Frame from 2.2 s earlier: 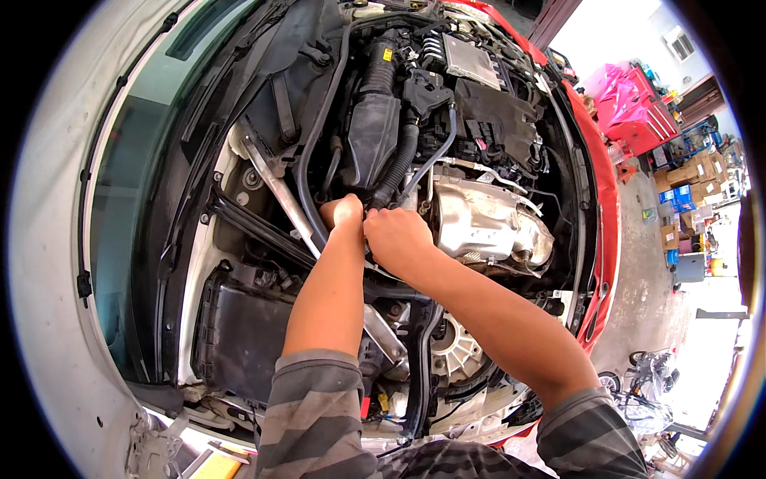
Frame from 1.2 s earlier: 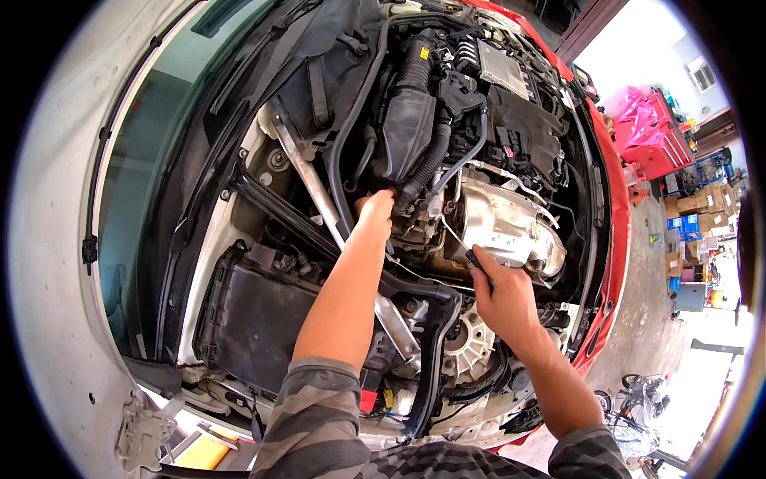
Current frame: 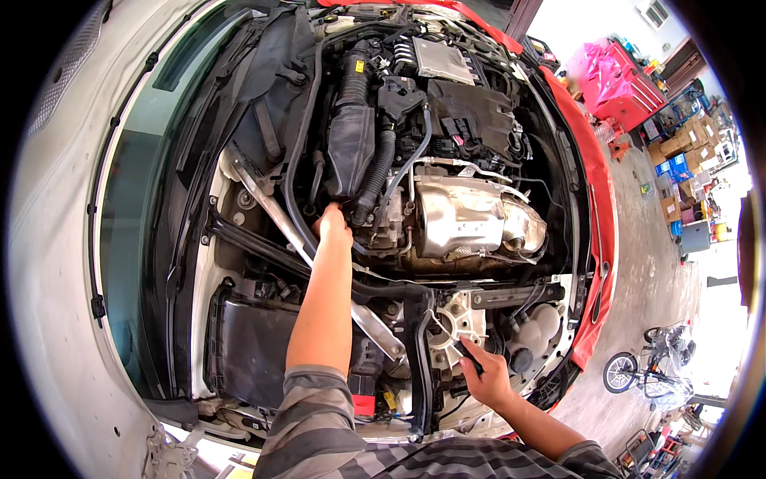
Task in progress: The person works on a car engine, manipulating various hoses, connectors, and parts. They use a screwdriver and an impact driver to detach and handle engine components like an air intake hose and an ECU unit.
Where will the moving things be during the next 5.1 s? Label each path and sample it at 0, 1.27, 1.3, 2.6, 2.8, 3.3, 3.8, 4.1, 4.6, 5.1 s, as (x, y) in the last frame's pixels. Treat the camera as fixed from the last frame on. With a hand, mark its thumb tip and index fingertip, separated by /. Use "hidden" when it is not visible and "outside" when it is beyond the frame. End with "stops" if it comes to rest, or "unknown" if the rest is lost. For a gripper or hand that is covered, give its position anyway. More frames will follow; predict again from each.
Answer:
black-handled screwdriver: (462, 350) (559, 422) (555, 426) (667, 288) (658, 253) (595, 183) (545, 144) (545, 144) hidden hidden
small blue and silver tool: hidden (445, 385) (456, 401) hidden hidden hidden hidden hidden hidden hidden
left hand: (342, 199)/(341, 208) (441, 330)/(453, 333) (454, 348)/(466, 352) (661, 280)/(659, 287) (651, 244)/(649, 246) (600, 208)/(595, 207) (604, 200)/(599, 197) (601, 203)/(595, 198) (586, 251)/(578, 264) (584, 262)/(576, 267)
right hand: (464, 360)/(464, 339) (547, 427)/(552, 423) (546, 428)/(549, 426) (659, 294)/(657, 285) (655, 258)/(651, 251) (571, 177)/(570, 179) (583, 180)/(581, 175) (638, 201)/(642, 200) (638, 151)/(634, 149) (551, 45)/(542, 41)

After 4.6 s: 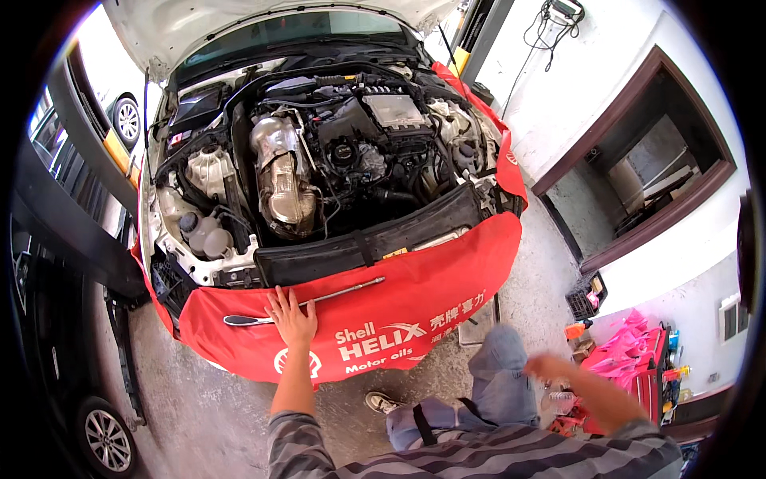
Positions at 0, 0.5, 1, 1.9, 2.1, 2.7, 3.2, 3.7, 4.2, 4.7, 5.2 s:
black plastic air intake hose with resonator box: (305, 85) (305, 85) (305, 85) (305, 85) (305, 85) (305, 85) (305, 85) (313, 102) (307, 93) (310, 94) (311, 86)
left hand: (309, 302)/(288, 288) (302, 313)/(291, 301) (304, 358)/(298, 344) (231, 298)/(217, 310) (244, 289)/(232, 312) (254, 293)/(242, 310) (256, 305)/(244, 325) (231, 208)/(213, 208) (302, 88)/(293, 82) stops
right hand: (527, 372)/(528, 369) (479, 137)/(480, 136) (333, 122)/(333, 116) (330, 121)/(329, 118) (334, 121)/(333, 116) (338, 129)/(338, 125) (330, 124)/(333, 122) (353, 96)/(349, 90) (347, 96)/(343, 93) (348, 96)/(343, 94) (352, 87)/(350, 79)

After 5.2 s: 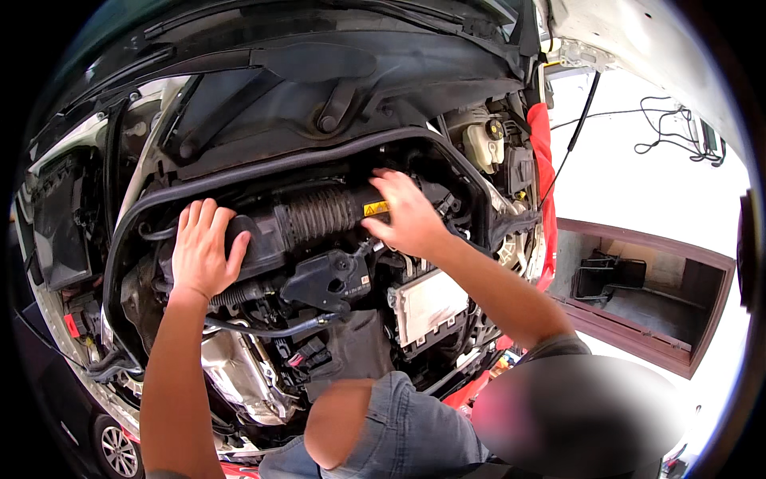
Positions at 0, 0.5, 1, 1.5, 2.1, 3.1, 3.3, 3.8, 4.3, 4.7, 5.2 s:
left hand: (244, 234)/(231, 216) (240, 246)/(228, 224) (237, 243)/(230, 222) (231, 231)/(227, 215) (232, 224)/(230, 217) (225, 219)/(225, 215) (225, 219)/(225, 214) (241, 213)/(223, 206) (273, 260)/(249, 194) (265, 260)/(244, 196) (266, 266)/(230, 200)
right hand: (379, 215)/(381, 179) (405, 165)/(406, 168) (433, 167)/(422, 163) (393, 205)/(389, 176) (361, 241)/(363, 184) (368, 234)/(362, 183) (366, 226)/(359, 178) (357, 232)/(347, 172) (311, 241)/(299, 181) (304, 234)/(295, 182) (305, 234)/(288, 180)

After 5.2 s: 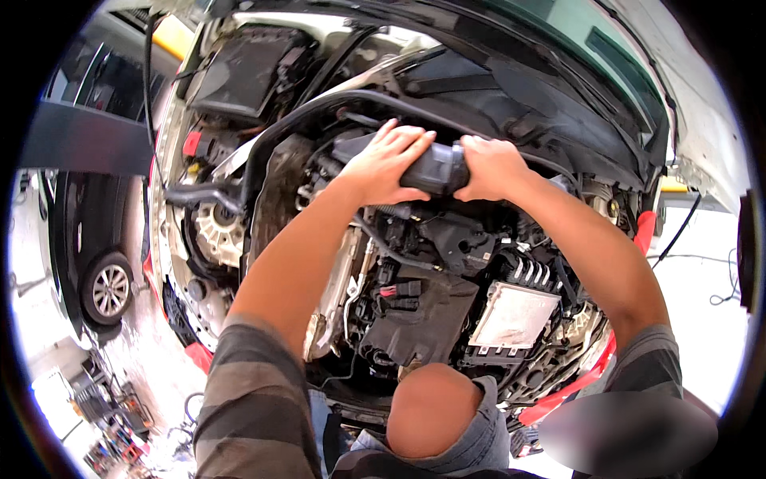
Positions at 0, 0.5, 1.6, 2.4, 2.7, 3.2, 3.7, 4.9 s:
black plastic air intake hose with resonator box: (440, 168) (425, 160) (441, 140) (452, 272) (322, 447) outside outside outside
left hand: (425, 196)/(435, 133) (332, 294)/(310, 269) (342, 154)/(337, 134) (235, 413)/(174, 228) outside/(138, 427) outside unknown
right hand: (465, 194)/(472, 151) (465, 190)/(475, 145) (476, 168)/(475, 120) (482, 356)/(509, 264) (370, 408)/(358, 340) outside outside outside

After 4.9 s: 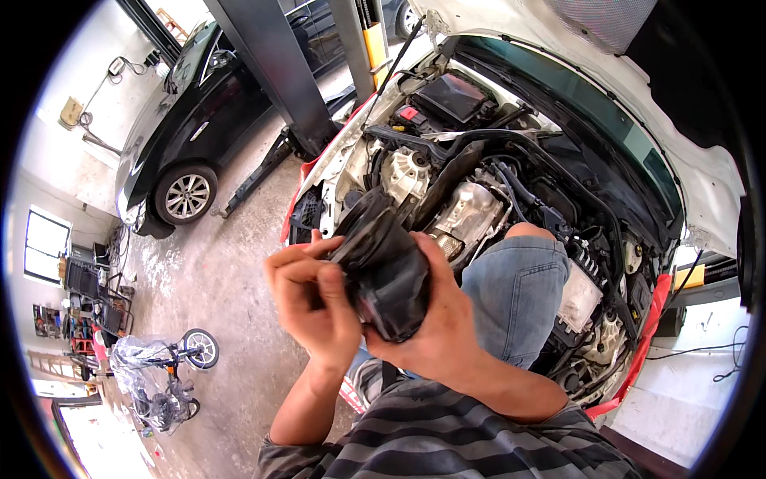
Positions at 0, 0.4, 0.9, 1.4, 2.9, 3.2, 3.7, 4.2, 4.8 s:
black plastic air intake hose with resonator box: (389, 275) (371, 291) (340, 341) (325, 340) (345, 315) (365, 272) (402, 271) (391, 272) (427, 295)
left hand: (334, 261)/(328, 267) (343, 292)/(309, 284) (322, 317)/(315, 260) (283, 329)/(277, 329) (311, 333)/(275, 245) (324, 311)/(286, 200) (350, 242)/(324, 167) (335, 245)/(305, 225) (380, 249)/(355, 168)
right hand: (375, 327)/(425, 235) (365, 345)/(404, 253) (344, 391)/(356, 305) (332, 394)/(322, 326) (365, 357)/(348, 268) (392, 311)/(384, 199) (422, 279)/(434, 166) (400, 286)/(424, 178) (513, 235)/(466, 183)

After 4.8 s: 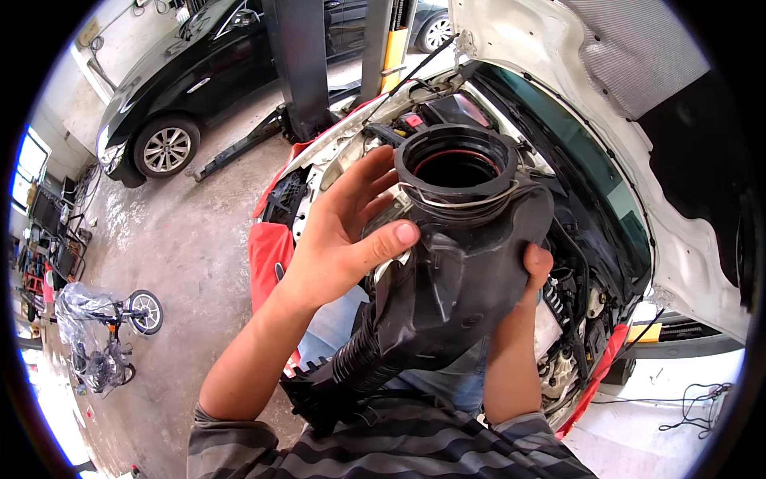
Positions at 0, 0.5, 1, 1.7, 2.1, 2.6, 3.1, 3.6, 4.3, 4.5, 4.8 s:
black plastic air intake hose with resonator box: (437, 293) (435, 309) (432, 298) (418, 287) (402, 295) (385, 298) (319, 318) (235, 346) (240, 366) (236, 370) (232, 369)
left hand: (416, 233)/(389, 148) (493, 262)/(425, 123) (459, 239)/(424, 126) (370, 233)/(359, 187) (344, 243)/(345, 226) (332, 246)/(347, 231) (239, 269)/(244, 266) (123, 305)/(188, 206) (106, 359)/(185, 244) (108, 368)/(171, 250) (106, 363)/(173, 252)
right hand: (528, 250)/(484, 195) (564, 260)/(501, 189) (519, 265)/(469, 195) (439, 291)/(460, 218) (380, 340)/(460, 237) (355, 363)/(446, 241) (344, 405)/(351, 255) (260, 415)/(279, 304) (255, 435)/(239, 372) (250, 438)/(226, 390) (248, 440)/(227, 379)

